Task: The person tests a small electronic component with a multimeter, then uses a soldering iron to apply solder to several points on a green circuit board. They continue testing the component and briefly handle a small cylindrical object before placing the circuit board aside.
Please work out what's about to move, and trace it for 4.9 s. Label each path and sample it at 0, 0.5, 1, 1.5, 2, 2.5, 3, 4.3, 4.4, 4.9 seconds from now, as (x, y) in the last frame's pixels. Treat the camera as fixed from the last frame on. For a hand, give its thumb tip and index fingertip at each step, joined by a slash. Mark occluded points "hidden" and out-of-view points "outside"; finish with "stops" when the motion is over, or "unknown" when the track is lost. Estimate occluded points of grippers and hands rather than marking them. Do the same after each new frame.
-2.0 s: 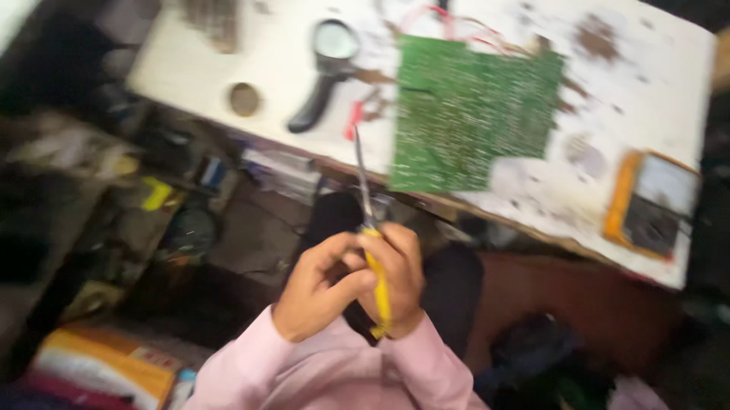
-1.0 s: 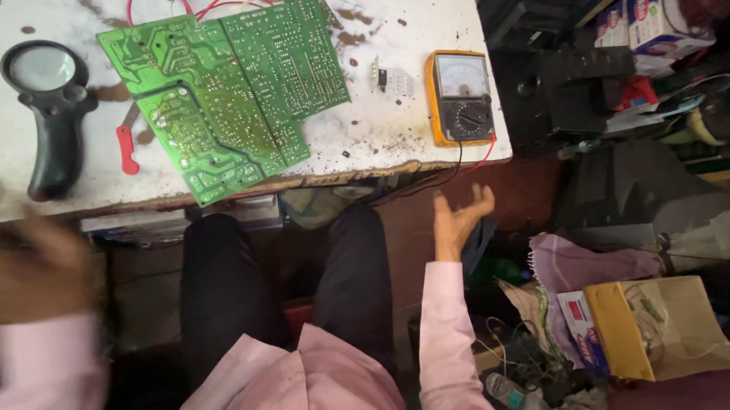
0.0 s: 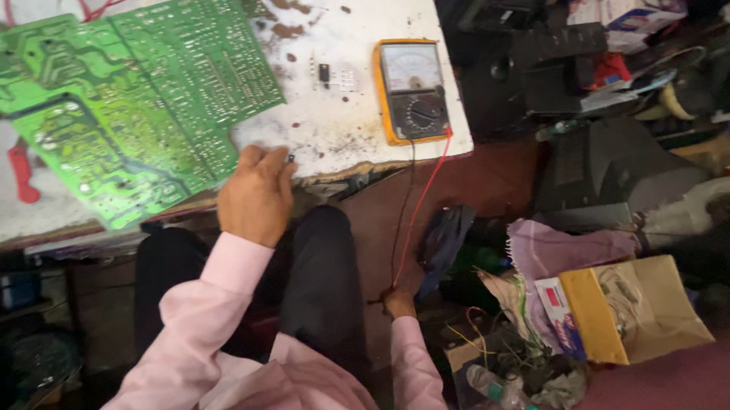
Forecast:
red multimeter probe: (394, 295) (482, 277) (407, 264) (322, 183) (367, 166) (329, 175) (335, 169) (332, 178) stops
black multimeter probe: hidden (336, 200) (282, 228) (257, 214) (265, 195) (267, 189) stops
left hand: (293, 163)/(288, 150) (331, 239)/(332, 206) (292, 231)/(294, 213) (264, 214)/(261, 196) (278, 188)/(274, 176) (280, 182)/(275, 165) (286, 183)/(282, 166) stops
right hand: (376, 281)/(383, 286) (484, 257)/(481, 243) (395, 225)/(383, 212) (292, 162)/(298, 151) (374, 146)/(362, 138) (320, 169)/(314, 158) (328, 158)/(320, 156) (321, 172)/(325, 174) (320, 173)/(324, 174) (317, 171)/(319, 172)

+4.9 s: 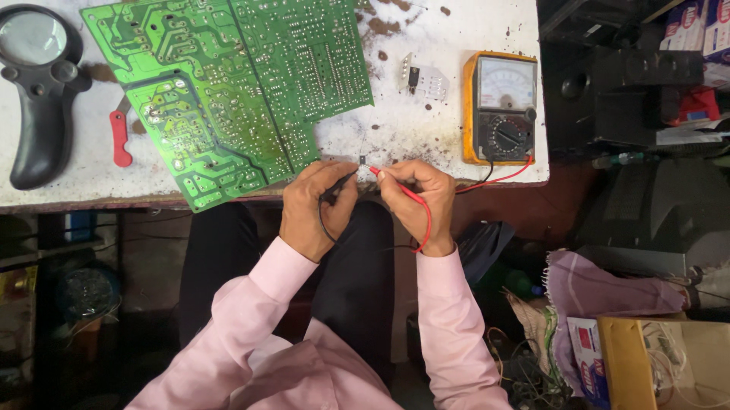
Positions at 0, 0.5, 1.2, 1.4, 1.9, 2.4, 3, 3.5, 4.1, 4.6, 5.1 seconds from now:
red multimeter probe: (394, 182) (392, 183) (390, 183) (392, 183) (391, 185) (390, 185) (390, 184) (387, 172) (402, 175) (391, 164) (392, 178)
right hand: (382, 174)/(384, 175) (383, 174)/(385, 176) (380, 175)/(384, 178) (380, 174)/(383, 178) (380, 176)/(383, 177) (381, 174)/(383, 175) (381, 173)/(383, 176) (376, 162)/(378, 160) (389, 162)/(391, 154) (363, 171)/(372, 160) (373, 177)/(370, 166)

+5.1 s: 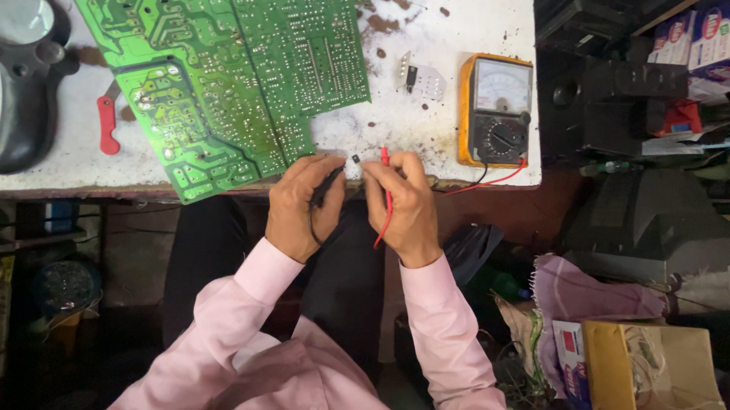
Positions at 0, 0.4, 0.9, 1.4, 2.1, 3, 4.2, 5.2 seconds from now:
red multimeter probe: (387, 177) (406, 178) (396, 184) (391, 184) (390, 182) (391, 183) (388, 183) (386, 185)
right hand: (368, 174)/(365, 163) (400, 169)/(402, 155) (389, 178)/(386, 170) (380, 177)/(380, 170) stops

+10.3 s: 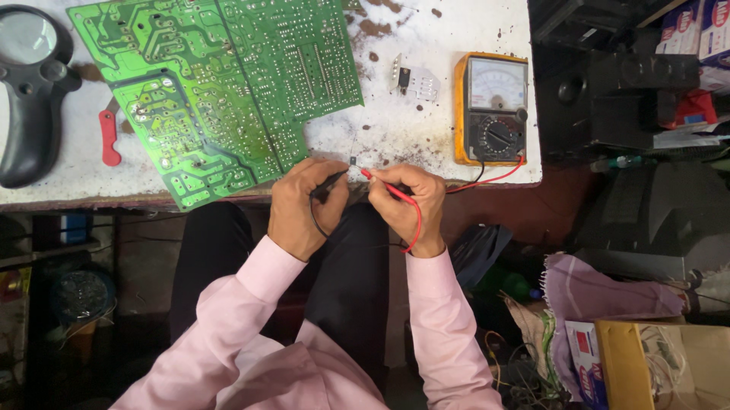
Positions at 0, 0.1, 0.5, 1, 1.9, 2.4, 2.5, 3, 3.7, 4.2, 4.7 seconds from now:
red multimeter probe: (387, 186) (386, 185) (391, 187) (389, 186) (391, 188) (375, 229) (378, 246) (336, 226) (305, 215) (330, 190) (332, 194)
black multimeter probe: (327, 183) (327, 183) (331, 182) (333, 180) (333, 170) (351, 226) (354, 226) (421, 193) (626, 234) (394, 190) (389, 188)
left hand: (342, 180)/(342, 168) (341, 181)/(343, 167) (346, 180)/(347, 166) (349, 179)/(348, 165) (344, 172)/(348, 158) (366, 226)/(370, 191) (363, 237)/(366, 198) (327, 219)/(337, 209) (305, 209)/(307, 190) (339, 187)/(333, 172) (343, 187)/(339, 184)
right hand: (376, 178)/(376, 173) (375, 178)/(376, 173) (378, 178)/(379, 172) (376, 178)/(378, 172) (377, 180)/(378, 176) (357, 224)/(374, 201) (360, 228)/(369, 209) (422, 189)/(431, 178) (655, 235)/(634, 226) (379, 181)/(383, 178) (373, 177)/(376, 176)

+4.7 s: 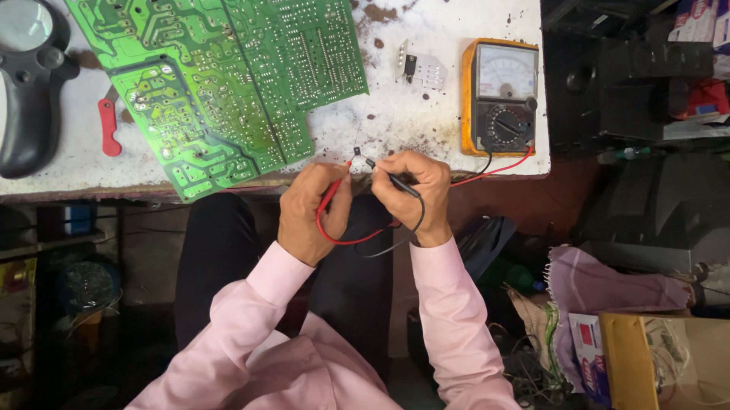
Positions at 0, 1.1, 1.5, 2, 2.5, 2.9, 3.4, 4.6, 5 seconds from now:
small black electronic component: (357, 150) (357, 150) (357, 150) (357, 150) (357, 150) (357, 150) (357, 150) hidden (303, 224)
left hand: (347, 178)/(343, 175) (349, 178)/(344, 171) (351, 179)/(346, 172) (352, 180)/(348, 169) (349, 179)/(346, 170) (351, 178)/(346, 171) (356, 183)/(351, 171) (357, 164)/(360, 157) (303, 221)/(303, 218)
right hand: (378, 168)/(381, 167) (376, 167)/(379, 167) (376, 167)/(379, 167) (376, 167)/(379, 167) (375, 167)/(379, 167) (375, 167)/(379, 167) (385, 170)/(391, 166) (398, 235)/(398, 221) (319, 228)/(317, 220)

